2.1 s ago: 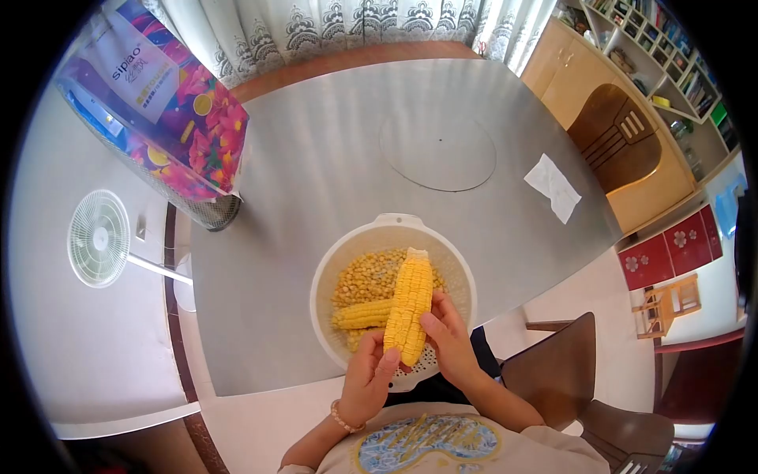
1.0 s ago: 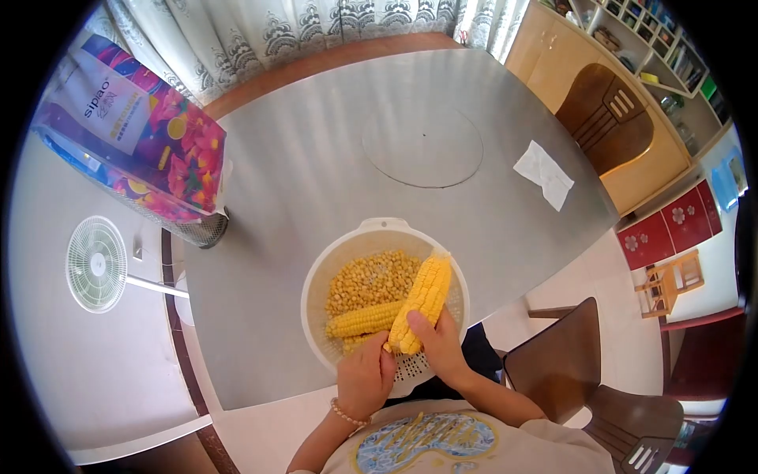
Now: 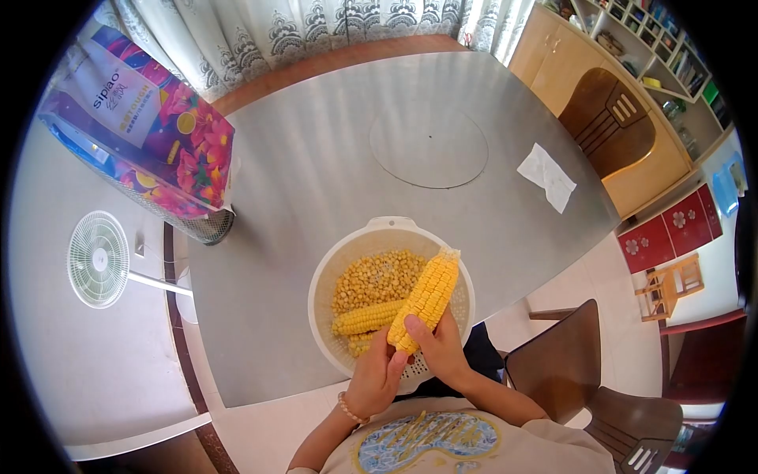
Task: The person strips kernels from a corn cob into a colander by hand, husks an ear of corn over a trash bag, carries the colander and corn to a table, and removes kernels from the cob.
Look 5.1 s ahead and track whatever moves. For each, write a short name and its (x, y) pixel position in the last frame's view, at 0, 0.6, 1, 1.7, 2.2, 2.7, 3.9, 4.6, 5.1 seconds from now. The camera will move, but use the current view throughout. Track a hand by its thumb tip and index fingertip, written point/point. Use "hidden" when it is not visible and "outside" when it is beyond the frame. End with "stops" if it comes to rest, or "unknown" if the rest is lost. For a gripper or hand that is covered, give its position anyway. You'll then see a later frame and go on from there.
large yellow corn cob: (425, 301) (431, 300) (426, 300) (456, 293) (477, 285) (471, 293) (466, 293) (433, 295) (430, 289)
yellow corn cob: (370, 316) (370, 316) (370, 316) (370, 316) (386, 315) (381, 301) (372, 263) (356, 262) (356, 262)
yellow corn cob: (361, 344) (361, 344) (361, 344) (361, 344) (361, 344) (361, 344) (386, 277) (371, 281) (371, 281)
left hand: (404, 351)/(398, 329) (408, 351)/(409, 333) (402, 348)/(401, 331) (412, 342)/(411, 323) (398, 340)/(388, 306) (380, 321)/(368, 298) (374, 289)/(360, 257) (421, 338)/(410, 321) (396, 333)/(401, 314)
right hand: (410, 318)/(416, 302) (422, 310)/(420, 303) (423, 306)/(414, 305) (441, 308)/(441, 291) (463, 302)/(461, 285) (458, 307)/(457, 289) (453, 308)/(453, 290) (422, 310)/(422, 295) (426, 296)/(416, 293)

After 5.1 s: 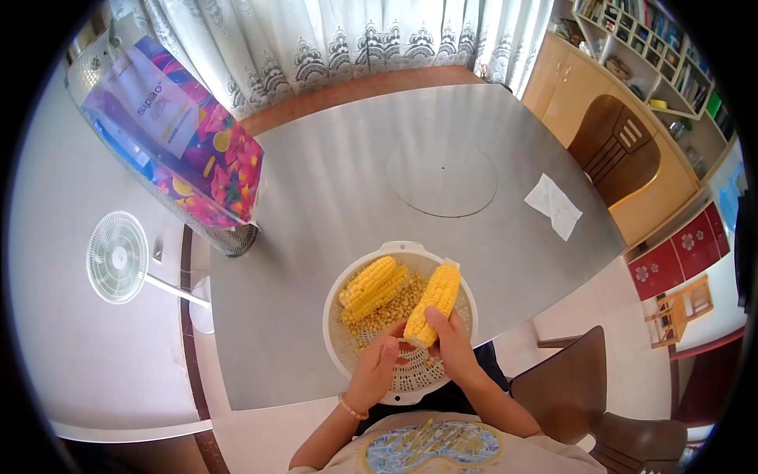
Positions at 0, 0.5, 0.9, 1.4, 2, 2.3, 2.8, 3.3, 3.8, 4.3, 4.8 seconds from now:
large yellow corn cob: (434, 305) (367, 315) (365, 329) stops
left hand: (401, 343)/(407, 327) (368, 317)/(383, 302) (356, 324)/(383, 315) (356, 319)/(377, 315) (366, 319)/(363, 310) (367, 320)/(362, 310) (371, 321)/(357, 315) (367, 320)/(362, 316) (363, 323)/(365, 317) (366, 321)/(353, 311) (357, 322)/(362, 314)
right hand: (429, 310)/(421, 308) (416, 329)/(408, 322) (405, 344)/(402, 332) (401, 352)/(405, 329) (400, 352)/(400, 339) (416, 339)/(404, 337) (395, 361)/(399, 336) (402, 349)/(400, 334) (403, 354)/(397, 336) (391, 357)/(397, 334) (408, 341)/(402, 330)

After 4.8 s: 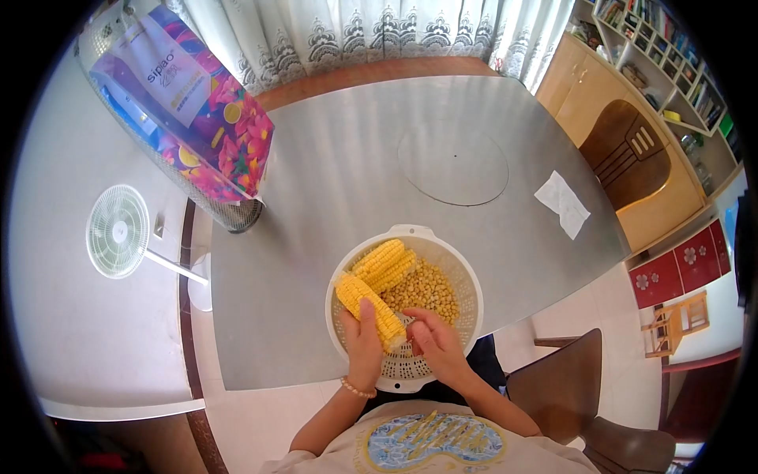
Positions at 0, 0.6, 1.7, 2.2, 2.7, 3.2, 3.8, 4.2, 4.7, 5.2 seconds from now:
large yellow corn cob: (370, 312) (370, 313) (376, 314) (376, 314) (382, 317) (386, 305) (377, 310) stops
left hand: (362, 305)/(367, 297) (373, 310)/(384, 300) (377, 314)/(383, 301) (380, 315)/(382, 301) (395, 327)/(383, 303) (389, 306)/(394, 298) (388, 301)/(380, 289) (388, 299)/(370, 284) (387, 295)/(366, 284) (378, 291)/(364, 281)
right hand: (414, 328)/(408, 317) (410, 331)/(397, 314) (424, 317)/(412, 304) (422, 323)/(412, 307) (425, 319)/(412, 311) (427, 315)/(399, 331) (416, 327)/(399, 316) (411, 320)/(392, 317) (408, 336)/(397, 325) (398, 330)/(401, 320)

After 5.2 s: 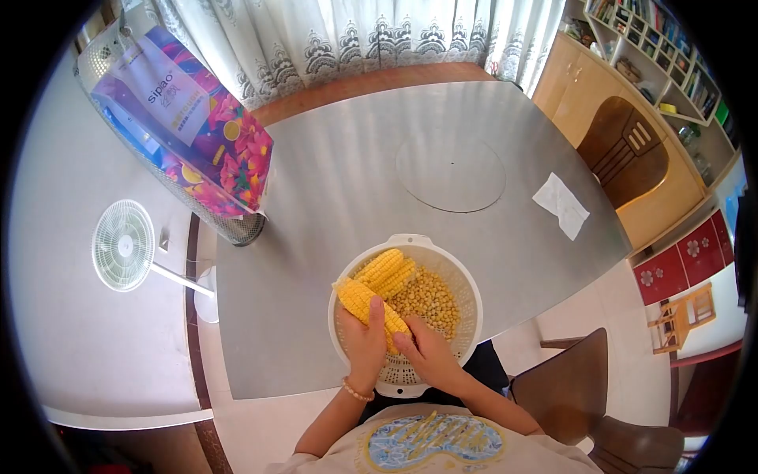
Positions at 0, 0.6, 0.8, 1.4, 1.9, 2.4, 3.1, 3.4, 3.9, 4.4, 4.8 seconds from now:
left hand: (377, 299)/(364, 289) (366, 302)/(355, 296) (365, 303)/(354, 297) (365, 309)/(356, 299) (361, 305)/(352, 297) (362, 304)/(353, 296) (362, 307)/(352, 297) (366, 308)/(355, 298) (364, 309)/(356, 298) (353, 307)/(352, 296) (359, 312)/(352, 299)

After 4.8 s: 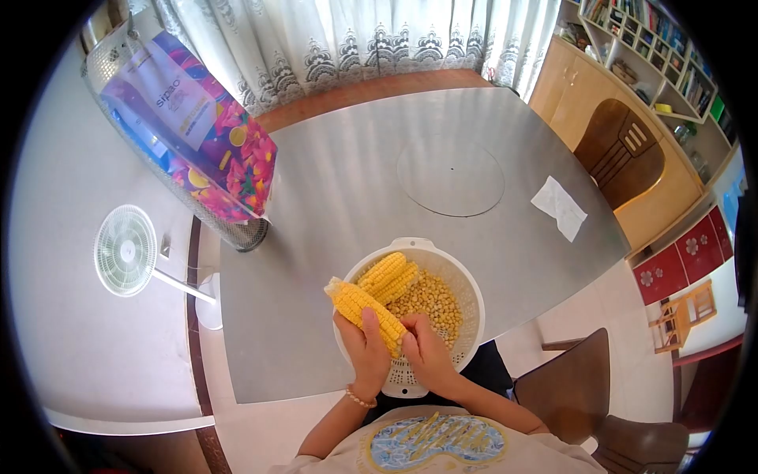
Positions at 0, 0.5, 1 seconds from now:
right hand: (405, 333)/(405, 325) (403, 334)/(401, 328) (420, 321)/(408, 326)

